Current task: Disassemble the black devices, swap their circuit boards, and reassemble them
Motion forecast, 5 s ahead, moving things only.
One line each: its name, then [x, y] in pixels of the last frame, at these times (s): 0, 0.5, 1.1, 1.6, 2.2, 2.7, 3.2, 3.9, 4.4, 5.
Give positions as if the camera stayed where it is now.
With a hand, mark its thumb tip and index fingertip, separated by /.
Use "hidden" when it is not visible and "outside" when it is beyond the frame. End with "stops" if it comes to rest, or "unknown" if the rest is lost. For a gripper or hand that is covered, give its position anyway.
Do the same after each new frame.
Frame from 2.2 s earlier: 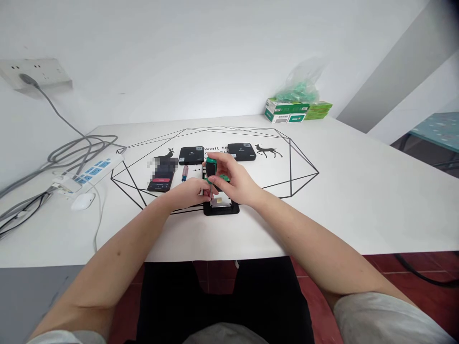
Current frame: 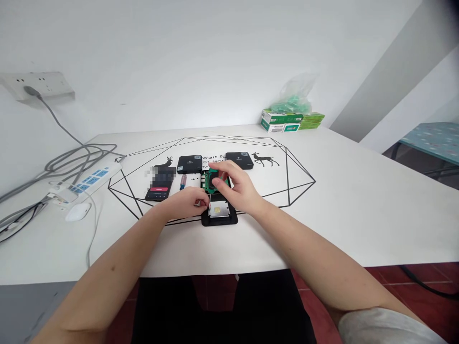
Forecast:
green and black screwdriver: [213, 182] [216, 181] [213, 182] [214, 182] [213, 182] [213, 181] [212, 181] [215, 179] [210, 183] [221, 166]
left hand: [203, 208]/[206, 211] [209, 211]/[215, 192] [212, 221]/[218, 189] [212, 221]/[219, 190] [212, 221]/[218, 189] [213, 221]/[220, 187] [213, 221]/[220, 188] [213, 221]/[217, 190] [213, 221]/[219, 190] [212, 221]/[214, 189]
right hand: [216, 179]/[207, 168] [216, 177]/[218, 169] [219, 176]/[211, 169] [221, 175]/[215, 170] [220, 174]/[211, 168] [220, 175]/[208, 165] [217, 178]/[211, 169] [211, 181]/[217, 171] [209, 182]/[207, 173] [222, 165]/[229, 158]

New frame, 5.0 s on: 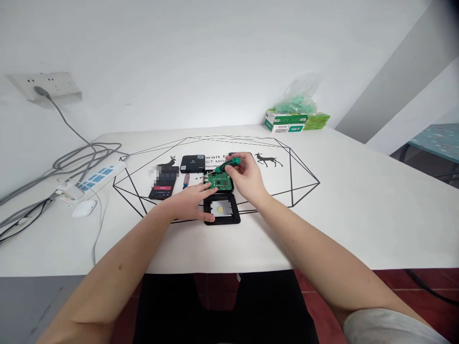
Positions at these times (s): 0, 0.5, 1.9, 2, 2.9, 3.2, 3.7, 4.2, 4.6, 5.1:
green and black screwdriver: [224, 166] [220, 172] [237, 161] [238, 160] [230, 175] [228, 175] [233, 174] [230, 174] [236, 175] [233, 176]
left hand: [214, 221]/[216, 189] [215, 220]/[217, 189] [210, 182]/[209, 179] [210, 182]/[209, 180] [226, 201]/[229, 204] [224, 199]/[230, 204] [223, 195]/[229, 199] [203, 189]/[203, 176] [201, 188]/[198, 177] [207, 192]/[200, 182]
right hand: [226, 165]/[232, 158] [218, 176]/[220, 168] [240, 156]/[249, 149] [240, 156]/[249, 149] [226, 175]/[222, 159] [224, 175]/[221, 161] [221, 175]/[227, 163] [232, 167]/[227, 158] [228, 167]/[239, 163] [238, 166]/[226, 158]

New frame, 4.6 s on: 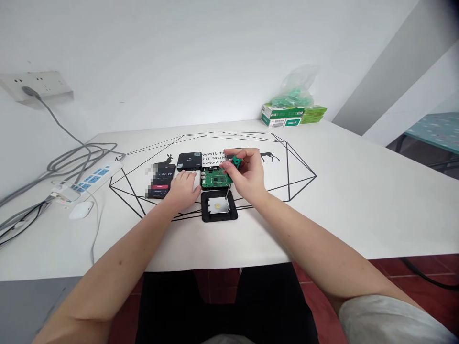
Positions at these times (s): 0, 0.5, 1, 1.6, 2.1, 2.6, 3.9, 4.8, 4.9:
left hand: [198, 186]/[196, 175] [205, 189]/[197, 179] stops
right hand: [224, 164]/[235, 159] [233, 162]/[221, 155] [224, 163]/[221, 155] [229, 164]/[224, 159] [229, 162]/[221, 156] [223, 166]/[229, 158] [231, 163]/[224, 157] [216, 167]/[227, 157] [218, 164]/[230, 152]

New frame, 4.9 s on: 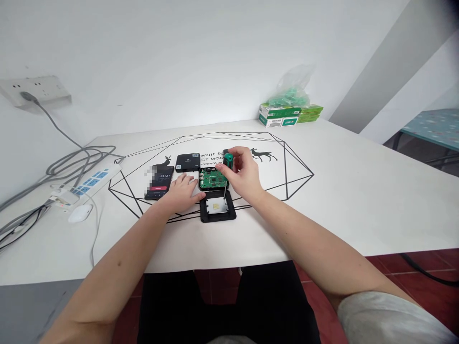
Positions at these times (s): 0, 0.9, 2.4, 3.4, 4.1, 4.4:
green and black screwdriver: [227, 168] [216, 170] [221, 160] [222, 161] [231, 156] [230, 158]
left hand: [203, 192]/[198, 181] [202, 193]/[197, 181] [193, 176]/[196, 176] [209, 186]/[206, 192] stops
right hand: [216, 165]/[227, 153] [212, 174]/[216, 167] [225, 157]/[232, 152] [229, 157]/[227, 141] [235, 150]/[236, 136] [233, 153]/[233, 137]

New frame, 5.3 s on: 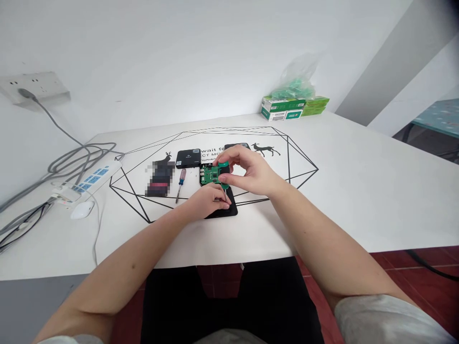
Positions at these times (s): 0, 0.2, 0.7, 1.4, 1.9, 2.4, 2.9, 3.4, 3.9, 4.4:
left hand: [229, 207]/[230, 208] [228, 206]/[231, 208] [226, 203]/[231, 207] [226, 204]/[232, 208] [223, 201]/[229, 203] [209, 188]/[212, 181] [210, 191]/[212, 179] [215, 204]/[214, 175] stops
right hand: [219, 178]/[219, 166] [217, 182]/[218, 168] [223, 169]/[224, 164] [216, 178]/[226, 169] [220, 173]/[225, 168] [222, 170]/[222, 166] [228, 166]/[215, 163] [213, 172]/[229, 167] [222, 166]/[219, 165] [221, 166]/[211, 164]

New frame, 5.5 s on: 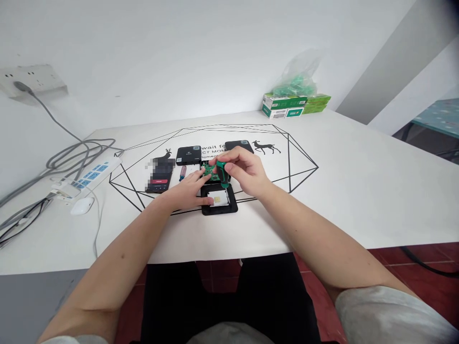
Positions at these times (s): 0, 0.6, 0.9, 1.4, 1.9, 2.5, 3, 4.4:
green and black screwdriver: [223, 176] [224, 175] [228, 175] [225, 174] [232, 172] [227, 175] [233, 172] [260, 169]
black device cover with metal plate: [219, 200] [219, 200] [219, 200] [219, 200] [219, 200] [219, 200] [219, 200] [201, 163]
left hand: [214, 202]/[214, 176] [215, 201]/[212, 177] [215, 202]/[211, 178] [214, 202]/[213, 177] [214, 201]/[213, 176] [214, 202]/[213, 175] [215, 202]/[213, 176] [204, 167]/[204, 163]
right hand: [223, 166]/[222, 165] [226, 164]/[224, 163] [225, 169]/[232, 160] [225, 161]/[222, 160] [217, 170]/[229, 159] [221, 173]/[224, 165] [221, 162]/[238, 159] [202, 190]/[199, 159]

